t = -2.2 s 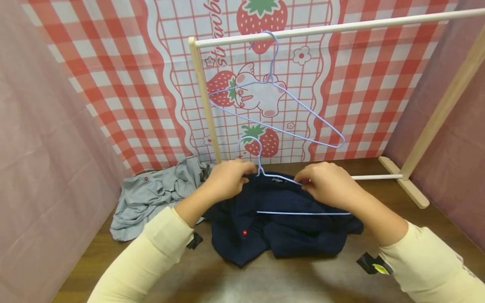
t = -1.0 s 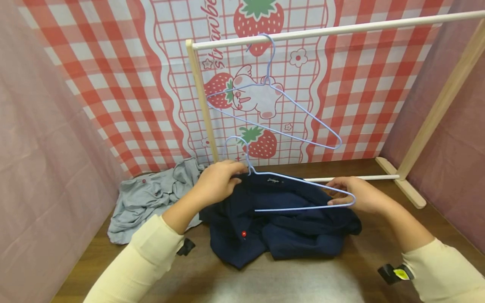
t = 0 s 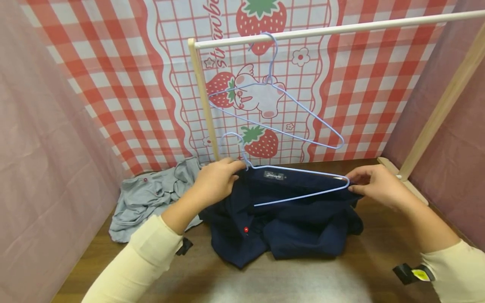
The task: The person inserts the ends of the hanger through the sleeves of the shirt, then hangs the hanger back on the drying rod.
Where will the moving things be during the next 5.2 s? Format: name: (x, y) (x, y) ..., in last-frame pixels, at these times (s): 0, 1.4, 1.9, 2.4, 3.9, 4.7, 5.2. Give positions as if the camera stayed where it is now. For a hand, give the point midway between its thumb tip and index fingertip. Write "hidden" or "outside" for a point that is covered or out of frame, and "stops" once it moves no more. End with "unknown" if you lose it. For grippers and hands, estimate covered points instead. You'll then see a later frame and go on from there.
navy blue shirt: (282, 217) (283, 214) (281, 215) (281, 211) (289, 207) (296, 213) (295, 215)
light blue wire hanger: (251, 167) (257, 164) (255, 165) (251, 169) (243, 159) (259, 171) (260, 174)
left hand: (246, 172) (250, 172) (251, 174) (247, 176) (238, 168) (253, 176) (253, 179)
right hand: (349, 186) (307, 187) (287, 195) (305, 186) (373, 173) (329, 173) (312, 173)

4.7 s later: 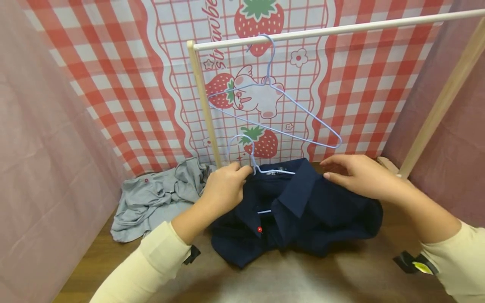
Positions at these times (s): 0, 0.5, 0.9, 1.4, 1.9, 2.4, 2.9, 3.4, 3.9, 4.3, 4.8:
light blue wire hanger: (258, 171) (258, 174) (261, 174) (267, 173) (272, 165) (269, 168) (269, 171) (268, 168) (275, 169) (271, 168) (275, 170)
right hand: (327, 172) (310, 172) (299, 171) (292, 178) (301, 169) (306, 172) (311, 177) (318, 178) (308, 178) (310, 180) (313, 180)

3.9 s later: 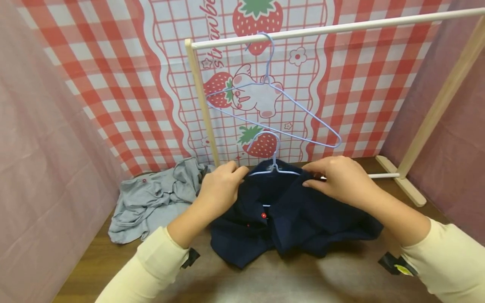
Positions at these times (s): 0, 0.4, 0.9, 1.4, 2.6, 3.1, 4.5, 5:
navy blue shirt: (293, 212) (293, 212) (294, 213) (295, 212) (308, 210) (309, 211) (321, 215) hidden
light blue wire hanger: (274, 169) (270, 168) (275, 170) (287, 171) (331, 161) (333, 170) (355, 174) hidden
left hand: (249, 176) (246, 175) (249, 175) (255, 176) (237, 178) (219, 170) (218, 153) (211, 130)
right hand: (307, 178) (310, 180) (313, 180) (322, 183) (366, 181) (369, 182) (392, 191) unknown

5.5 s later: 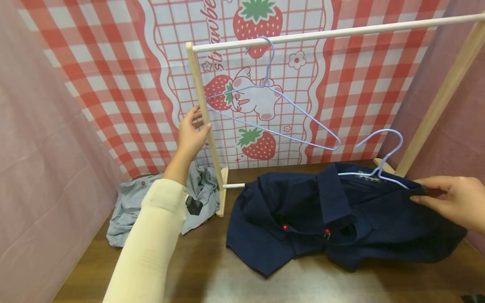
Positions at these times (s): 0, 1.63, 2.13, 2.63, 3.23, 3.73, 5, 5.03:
navy blue shirt: hidden hidden hidden (371, 155) (366, 164) stops
light blue wire hanger: hidden hidden hidden (401, 52) (391, 70) (387, 73) stops
left hand: (211, 115) (211, 114) (211, 114) (210, 113) (210, 114) (210, 114) (211, 146) (211, 148)

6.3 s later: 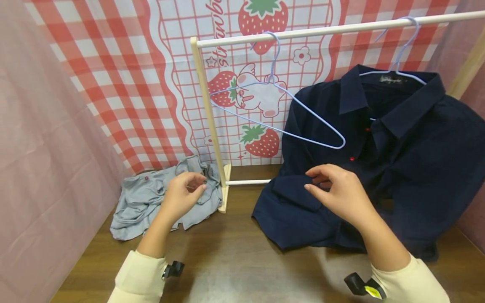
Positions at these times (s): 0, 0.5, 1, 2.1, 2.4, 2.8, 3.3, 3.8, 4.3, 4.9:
gray shirt: (156, 197) (156, 197) (156, 197) (169, 197) (167, 198) (166, 206) (165, 214) (166, 220) (162, 220) (162, 218)
left hand: (211, 182) (192, 186) (168, 185) (153, 203) (153, 210) (150, 217) (148, 225) (146, 230) (129, 216) (127, 205)
right hand: (311, 181) (266, 192) (235, 196) (202, 200) (202, 211) (202, 225) (203, 237) (202, 243) (216, 210) (213, 194)

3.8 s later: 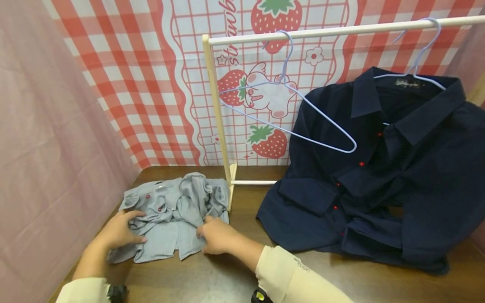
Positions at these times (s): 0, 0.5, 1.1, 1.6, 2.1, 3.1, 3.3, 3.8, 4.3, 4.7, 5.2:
gray shirt: (173, 219) (170, 218) (170, 217) (170, 215) (170, 215) (180, 208) (182, 207) (194, 206) (210, 206) (230, 208) (255, 212)
left hand: (151, 227) (135, 212) (133, 200) (139, 213) (137, 212) (141, 197) (142, 195) (146, 192) (160, 194) (176, 195) (202, 198)
right hand: (207, 243) (221, 210) (219, 194) (223, 202) (224, 199) (231, 189) (235, 188) (247, 187) (268, 187) (288, 188) (314, 192)

